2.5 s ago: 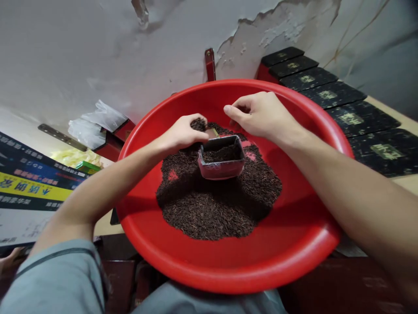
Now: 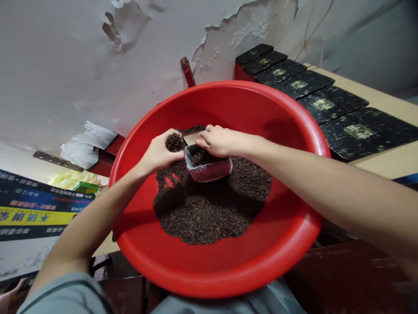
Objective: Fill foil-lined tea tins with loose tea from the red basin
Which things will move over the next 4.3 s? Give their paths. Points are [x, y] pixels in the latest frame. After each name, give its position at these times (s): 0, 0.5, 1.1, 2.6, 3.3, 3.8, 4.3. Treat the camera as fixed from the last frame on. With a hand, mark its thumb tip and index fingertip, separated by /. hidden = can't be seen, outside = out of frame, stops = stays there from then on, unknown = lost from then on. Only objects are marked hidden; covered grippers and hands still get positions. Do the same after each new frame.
left hand: [184, 153]/[183, 142] [201, 157]/[207, 150] [191, 201]/[181, 178] [199, 217]/[194, 185] [185, 193]/[190, 180] [206, 154]/[210, 141] [188, 142]/[191, 132]
right hand: [196, 140]/[199, 140] [203, 129]/[208, 141] [183, 155]/[189, 132] [178, 167]/[169, 151] [214, 98]/[212, 75] [215, 90]/[213, 70] [197, 130]/[192, 116]

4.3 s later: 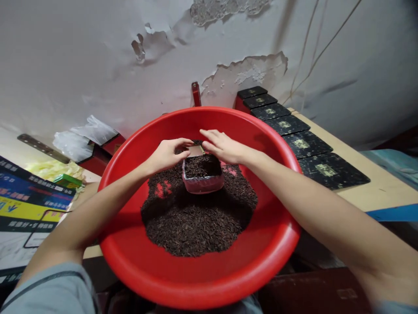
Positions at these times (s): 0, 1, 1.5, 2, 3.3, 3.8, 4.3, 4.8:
left hand: [190, 153]/[194, 145] [174, 201]/[177, 199] unknown
right hand: [200, 144]/[196, 131] [179, 182]/[172, 161] [192, 172]/[181, 156] [176, 159]/[172, 142] unknown

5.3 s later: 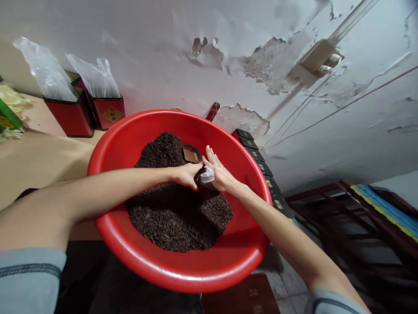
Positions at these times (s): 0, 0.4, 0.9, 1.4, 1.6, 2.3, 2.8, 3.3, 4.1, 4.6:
red tea tin with plastic liner: [204, 182] [209, 186] [204, 183] [211, 188] [210, 182] [214, 187] [218, 180] [220, 183] [215, 183] [219, 183]
black tin lid with gold emblem: [191, 155] [191, 155] [191, 155] [191, 155] [191, 155] [191, 155] [191, 155] [191, 155] [189, 147] [221, 164]
left hand: [197, 190]/[208, 166] [198, 184]/[202, 179] [201, 193]/[207, 168] [195, 174]/[197, 169] [197, 167]/[194, 170] [213, 195]/[216, 165] [212, 193]/[220, 180] [217, 190]/[221, 182] [215, 187]/[216, 185] [214, 186]/[217, 182]
right hand: [205, 174]/[198, 155] [207, 180]/[192, 165] [208, 172]/[207, 156] [200, 171]/[187, 159] [209, 161]/[203, 152] [209, 177]/[208, 159] [219, 182]/[211, 155] [221, 179]/[216, 169] [189, 153]/[183, 139] [232, 169]/[242, 168]

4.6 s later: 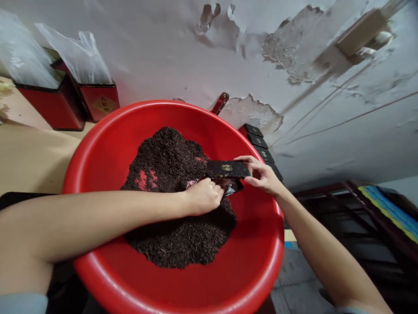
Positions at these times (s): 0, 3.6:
left hand: [218, 195]/[221, 189] [228, 199]/[227, 172]

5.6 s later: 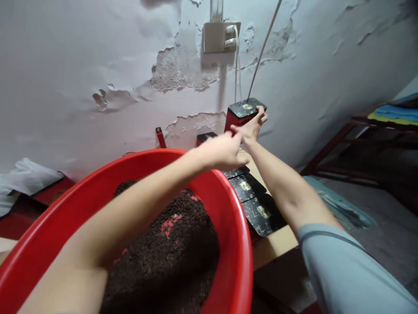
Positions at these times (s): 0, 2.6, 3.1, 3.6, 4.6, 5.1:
red tea tin with plastic liner: [243, 120] hidden hidden [229, 149] stops
black tin lid with gold emblem: [247, 107] hidden hidden [228, 142] stops
red tea tin with plastic liner: [23, 216] [5, 232] [76, 233] [163, 234] [158, 237] [156, 239]
left hand: [248, 163]/[243, 137] [20, 219]/outside unknown
right hand: [234, 126]/[257, 107] [8, 235]/[9, 236] [85, 201]/[93, 196] unknown

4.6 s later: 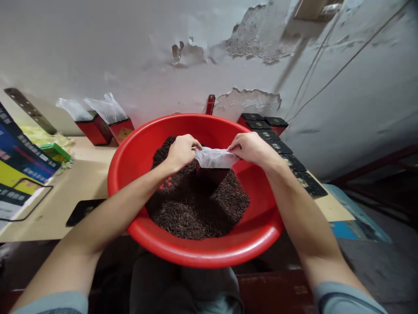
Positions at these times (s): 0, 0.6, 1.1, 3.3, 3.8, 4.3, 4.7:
red tea tin with plastic liner: [214, 172] [214, 172] [216, 164] [214, 168] stops
left hand: [193, 151]/[201, 150] [203, 152]/[202, 150] [199, 168]/[208, 154] [202, 186]/[201, 162] unknown

